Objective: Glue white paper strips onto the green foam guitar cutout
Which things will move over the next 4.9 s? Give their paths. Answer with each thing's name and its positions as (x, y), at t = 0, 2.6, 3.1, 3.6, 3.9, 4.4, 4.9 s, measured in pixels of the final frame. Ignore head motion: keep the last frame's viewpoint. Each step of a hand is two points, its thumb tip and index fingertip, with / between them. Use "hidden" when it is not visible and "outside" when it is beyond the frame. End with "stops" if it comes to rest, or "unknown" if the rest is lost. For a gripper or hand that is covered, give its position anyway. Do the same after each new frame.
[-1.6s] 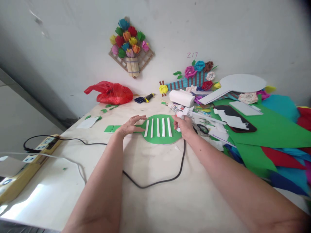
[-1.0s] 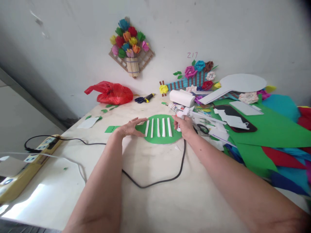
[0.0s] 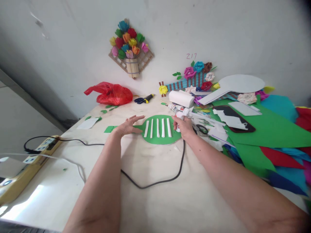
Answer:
green foam guitar cutout: (156, 129) hidden (150, 127) (150, 127) (150, 127) (148, 129) (148, 131)

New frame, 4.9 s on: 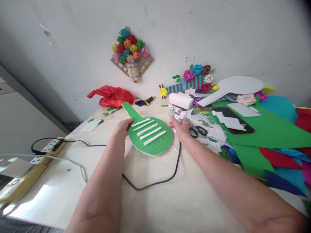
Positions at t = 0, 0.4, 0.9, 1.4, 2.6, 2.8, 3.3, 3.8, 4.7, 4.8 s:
white hot glue gun: (178, 115) (179, 114) (179, 115) (178, 115) (172, 118) (172, 118) (182, 117) (177, 129) (187, 145) (185, 145)
left hand: (134, 120)/(135, 119) (136, 118)/(136, 118) (138, 118)/(140, 118) (137, 118)/(138, 118) (135, 119)/(132, 120) (134, 119)/(131, 120) (126, 110)/(125, 108) (131, 117)/(133, 118) (140, 121)/(142, 125) (141, 121)/(142, 125)
right hand: (171, 116)/(170, 118) (170, 117)/(170, 118) (169, 122)/(170, 119) (170, 121)/(173, 118) (168, 121)/(172, 119) (168, 120)/(173, 119) (171, 115)/(174, 114) (166, 120)/(169, 117) (176, 128)/(176, 121) (177, 128)/(176, 120)

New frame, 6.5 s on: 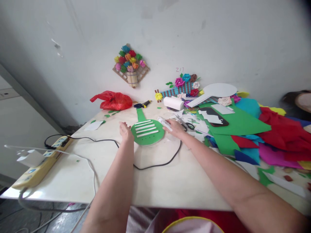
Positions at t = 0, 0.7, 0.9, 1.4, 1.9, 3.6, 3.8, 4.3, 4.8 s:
white hot glue gun: (166, 124) (168, 126) (169, 126) (173, 124) stops
short white paper strip: hidden hidden hidden hidden hidden (173, 116) (174, 113) (172, 111) (159, 118)
left hand: (120, 123)/(127, 122) (131, 120)/(131, 121) (131, 120)/(131, 121) (131, 121)/(131, 122) (128, 122)/(129, 122) (155, 119)/(154, 115) (154, 119)/(155, 117) (133, 117)/(135, 118) (142, 118)/(142, 117)
right hand: (164, 127)/(164, 123) (172, 128)/(169, 122) (173, 129)/(170, 123) (171, 126)/(171, 121) (154, 125)/(155, 125) (177, 119)/(179, 117) (174, 115)/(175, 116) (173, 114)/(172, 113) (160, 120)/(159, 119)

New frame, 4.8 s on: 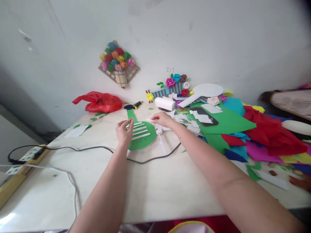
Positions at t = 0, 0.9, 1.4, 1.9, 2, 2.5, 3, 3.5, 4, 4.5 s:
short white paper strip: (150, 120) (142, 127) (142, 126) (142, 126) (142, 126) (142, 126) (136, 121) (134, 120) (134, 119) (137, 119)
left hand: (133, 121)/(132, 120) (142, 125)/(140, 126) (139, 123)/(141, 126) (141, 125)/(141, 124) (141, 125)/(141, 125) (141, 126)/(140, 132) (133, 122)/(134, 127) (133, 121)/(134, 126) (134, 122)/(134, 126) (137, 121)/(137, 125)
right hand: (152, 122)/(151, 121) (143, 128)/(144, 130) (145, 128)/(143, 127) (143, 126)/(145, 128) (143, 126)/(145, 128) (143, 126)/(144, 128) (162, 113)/(163, 117) (168, 113)/(169, 116) (168, 116)/(166, 115) (168, 117)/(164, 116)

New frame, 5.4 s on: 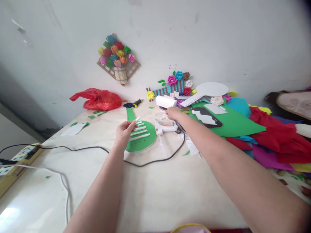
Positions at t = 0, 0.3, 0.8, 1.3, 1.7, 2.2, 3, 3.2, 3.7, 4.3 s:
short white paper strip: (137, 119) (136, 119) (136, 119) (122, 115) (108, 121) (105, 125) (99, 132) (98, 133) (91, 136) (90, 135)
bunch of small white paper strips: hidden (164, 112) (164, 114) (148, 109) (123, 122) (106, 128) (106, 128) (105, 129) (103, 130) (102, 136)
left hand: (136, 121)/(136, 125) (136, 121)/(136, 125) (135, 121)/(135, 125) (122, 119)/(122, 121) (108, 123)/(109, 126) (98, 127)/(97, 133) (98, 127)/(99, 131) (97, 127)/(99, 131) (88, 127)/(89, 131) (86, 128)/(88, 129)
right hand: (169, 116)/(167, 115) (166, 114)/(166, 114) (164, 117)/(163, 116) (146, 112)/(146, 112) (121, 124)/(122, 124) (104, 132)/(104, 131) (103, 130)/(102, 132) (103, 132)/(103, 132) (103, 134)/(104, 134) (107, 137)/(106, 135)

